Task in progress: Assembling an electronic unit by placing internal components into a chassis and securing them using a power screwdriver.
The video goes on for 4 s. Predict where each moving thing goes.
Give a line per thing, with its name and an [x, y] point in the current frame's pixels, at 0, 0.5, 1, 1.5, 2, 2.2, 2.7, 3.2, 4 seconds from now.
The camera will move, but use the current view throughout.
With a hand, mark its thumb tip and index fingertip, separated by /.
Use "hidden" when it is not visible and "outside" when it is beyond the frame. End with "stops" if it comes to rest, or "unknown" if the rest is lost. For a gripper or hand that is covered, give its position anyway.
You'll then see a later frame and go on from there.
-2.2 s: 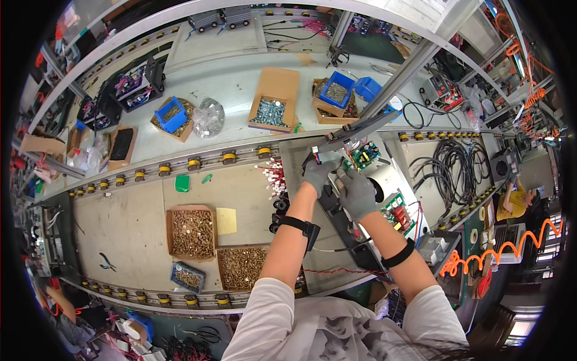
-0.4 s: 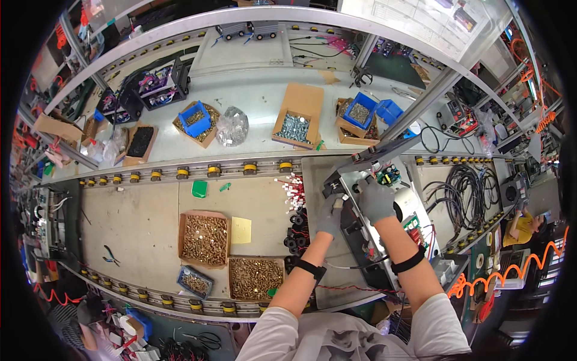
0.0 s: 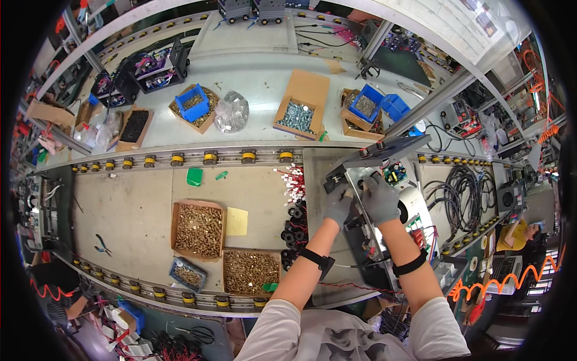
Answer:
left hand: [352, 192]/[351, 187] [352, 194]/[355, 189] [354, 194]/[359, 188] [363, 193]/[364, 187] [357, 200]/[361, 194] [362, 196]/[363, 188] [354, 200]/[356, 196] [346, 202]/[344, 191] [349, 187]/[345, 188]
right hand: [368, 189]/[367, 180] [368, 191]/[367, 178] [369, 190]/[367, 177] [369, 194]/[368, 177] [363, 200]/[367, 181] [362, 202]/[367, 180] [364, 196]/[366, 181] [364, 188]/[369, 181] [391, 172]/[391, 167]

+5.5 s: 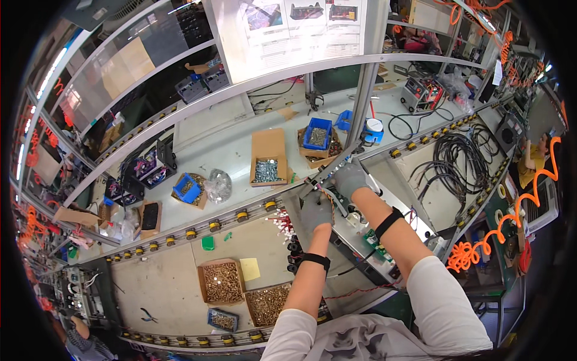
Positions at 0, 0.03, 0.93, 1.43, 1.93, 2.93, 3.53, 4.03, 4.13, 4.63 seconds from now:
left hand: [325, 196]/[320, 194] [324, 195]/[320, 194] [316, 191]/[306, 179] [313, 191]/[309, 178] [316, 195]/[312, 180] [333, 222]/[326, 212] [319, 221]/[316, 213] [322, 208]/[322, 201] [319, 209]/[320, 202] [315, 213]/[311, 201]
right hand: [338, 178]/[340, 179] [337, 179]/[339, 179] [335, 181]/[337, 179] [338, 179]/[342, 177] [336, 179]/[346, 174] [344, 189]/[343, 182] [338, 210]/[338, 207] [337, 218]/[336, 212] [336, 216]/[336, 210] [324, 214]/[326, 207]

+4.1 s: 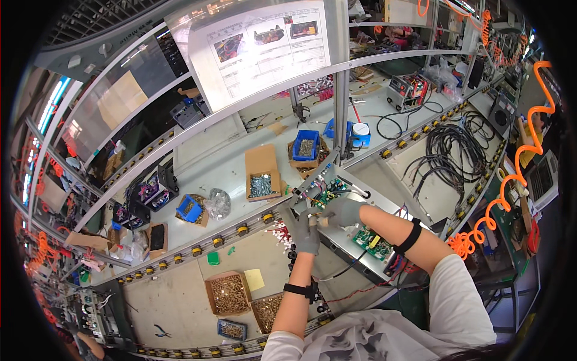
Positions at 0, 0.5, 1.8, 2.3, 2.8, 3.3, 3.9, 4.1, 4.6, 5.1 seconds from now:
left hand: [308, 218]/[308, 211] [305, 222]/[301, 211] [311, 211]/[310, 211] [309, 212]/[305, 214] [312, 207]/[289, 205] [309, 204]/[290, 207] [308, 200]/[307, 200] [311, 200]/[307, 201] [297, 207]/[282, 200] [296, 210]/[288, 201]
right hand: [322, 223]/[324, 218] [312, 222]/[313, 215] [315, 217]/[317, 218] [324, 203]/[325, 198] [323, 192]/[326, 190] [323, 196]/[328, 190] [321, 210]/[323, 205] [318, 201]/[319, 195] [319, 193]/[323, 194] [319, 194]/[321, 194]

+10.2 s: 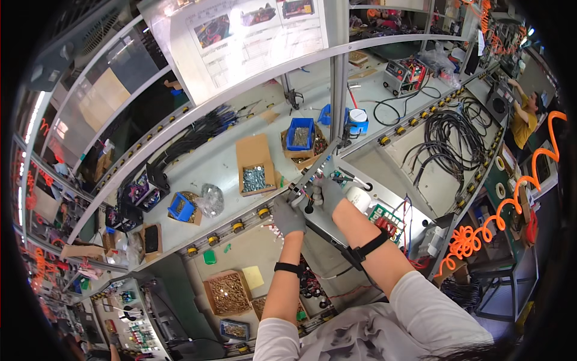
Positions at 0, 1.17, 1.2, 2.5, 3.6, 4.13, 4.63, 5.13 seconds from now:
left hand: [293, 205]/[286, 198] [314, 212]/[313, 204] [315, 209]/[316, 200] [316, 312]/[316, 310] [303, 300]/[301, 293] [301, 291]/[299, 282] [290, 297]/[290, 291] [290, 297]/[290, 290]
right hand: [315, 181]/[317, 183] [318, 217]/[315, 218] [318, 218]/[315, 218] [330, 305]/[319, 297] [327, 305]/[313, 297] [334, 199]/[331, 198] [337, 176]/[337, 176] [342, 174]/[342, 174]

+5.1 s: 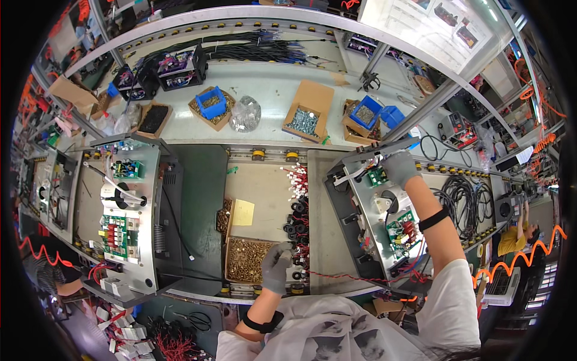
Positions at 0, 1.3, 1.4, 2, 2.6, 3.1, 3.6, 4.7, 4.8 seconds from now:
left hand: [288, 253]/[291, 246] [317, 227]/[316, 216] [322, 222]/[320, 208] [356, 204]/[346, 192] [360, 206]/[352, 196] [390, 217]/[391, 199] [389, 232]/[396, 213] [391, 224]/[393, 213] [391, 226]/[393, 214]
right hand: [391, 168]/[389, 167] [380, 182]/[382, 179] [380, 187]/[381, 183] [367, 198]/[363, 196] [365, 200]/[369, 200] [383, 169]/[377, 161] [384, 168]/[380, 162] [379, 178]/[377, 175] [380, 179]/[378, 174]

